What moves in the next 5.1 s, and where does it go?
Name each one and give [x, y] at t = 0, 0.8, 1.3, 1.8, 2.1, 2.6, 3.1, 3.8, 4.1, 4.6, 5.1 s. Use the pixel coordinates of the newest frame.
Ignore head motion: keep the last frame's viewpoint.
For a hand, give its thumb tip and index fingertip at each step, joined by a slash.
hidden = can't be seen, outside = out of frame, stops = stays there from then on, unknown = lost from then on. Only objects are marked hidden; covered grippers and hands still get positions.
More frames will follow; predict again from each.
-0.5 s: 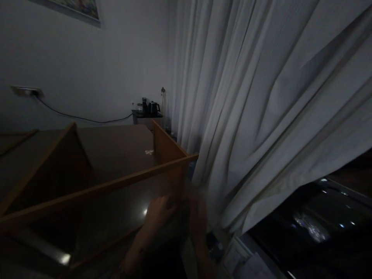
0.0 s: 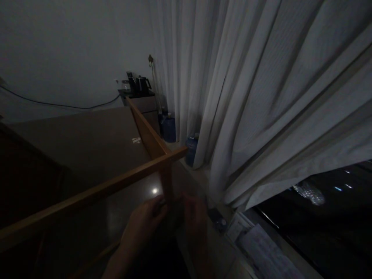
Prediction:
left hand: [167, 206]/[170, 198] [166, 210]/[164, 212] [169, 207]/[165, 203] [164, 211]/[157, 202] [162, 212]/[160, 207] [156, 221]/[154, 217] [163, 207]/[160, 203] [160, 209]/[157, 203] [161, 211]/[159, 208] [166, 209]/[160, 198] [164, 228]/[172, 232]
right hand: [188, 203]/[184, 197] [181, 206]/[178, 201] [180, 206]/[179, 201] [180, 209]/[177, 203] [180, 206]/[177, 201] [179, 203]/[176, 202] [183, 203]/[177, 203] [177, 199]/[177, 198] [174, 203]/[177, 197] [176, 203]/[176, 195] [193, 225]/[186, 217]

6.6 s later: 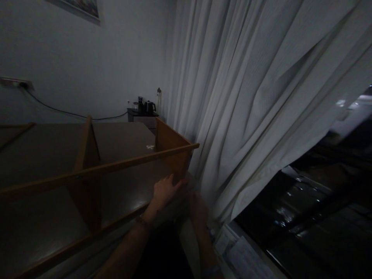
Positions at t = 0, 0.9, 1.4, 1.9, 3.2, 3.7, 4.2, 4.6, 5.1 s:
left hand: [184, 181]/[174, 180] [182, 180]/[178, 181] [183, 180]/[176, 170] [182, 181]/[177, 174] stops
right hand: [192, 193]/[190, 195] [191, 194]/[188, 196] [190, 194]/[189, 188] [188, 194]/[186, 194] [190, 196]/[187, 193] [192, 191]/[188, 189] [189, 194]/[187, 191] [186, 198]/[185, 190] [190, 191]/[188, 194]

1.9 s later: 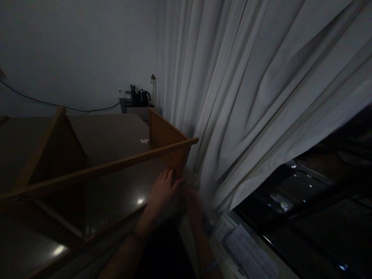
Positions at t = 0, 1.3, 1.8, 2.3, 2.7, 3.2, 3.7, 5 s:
left hand: [179, 179]/[174, 171] [181, 179]/[174, 172] [181, 181]/[174, 172] [179, 183]/[174, 173] [179, 183]/[174, 172] [180, 183]/[175, 172] [178, 185]/[177, 180] [185, 188]/[186, 184]

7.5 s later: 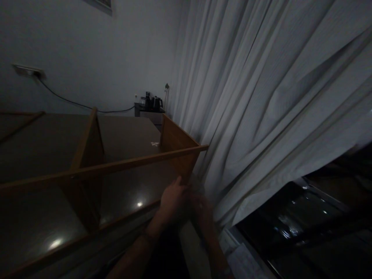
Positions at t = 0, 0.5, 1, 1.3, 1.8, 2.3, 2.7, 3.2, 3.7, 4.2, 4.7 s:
right hand: [193, 197]/[190, 197] [197, 192]/[191, 192] [194, 194]/[190, 201] [193, 193]/[186, 199] [192, 206]/[186, 202] [193, 203]/[187, 200] [197, 194]/[194, 189] [194, 199]/[192, 201] [192, 197]/[188, 199] [192, 202]/[189, 201] [195, 195]/[192, 191]

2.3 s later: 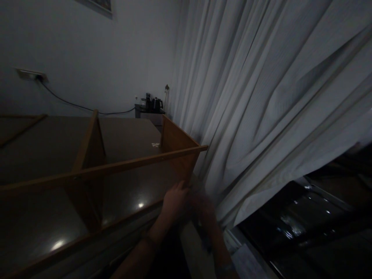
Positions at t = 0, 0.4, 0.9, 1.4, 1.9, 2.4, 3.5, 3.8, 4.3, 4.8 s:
right hand: [193, 203]/[188, 200] [197, 194]/[194, 190] [194, 199]/[193, 201] [193, 197]/[189, 199] [193, 202]/[190, 201] [195, 195]/[193, 191] [190, 205]/[189, 199] [191, 201]/[189, 200] [197, 198]/[195, 194] [194, 195]/[189, 201]

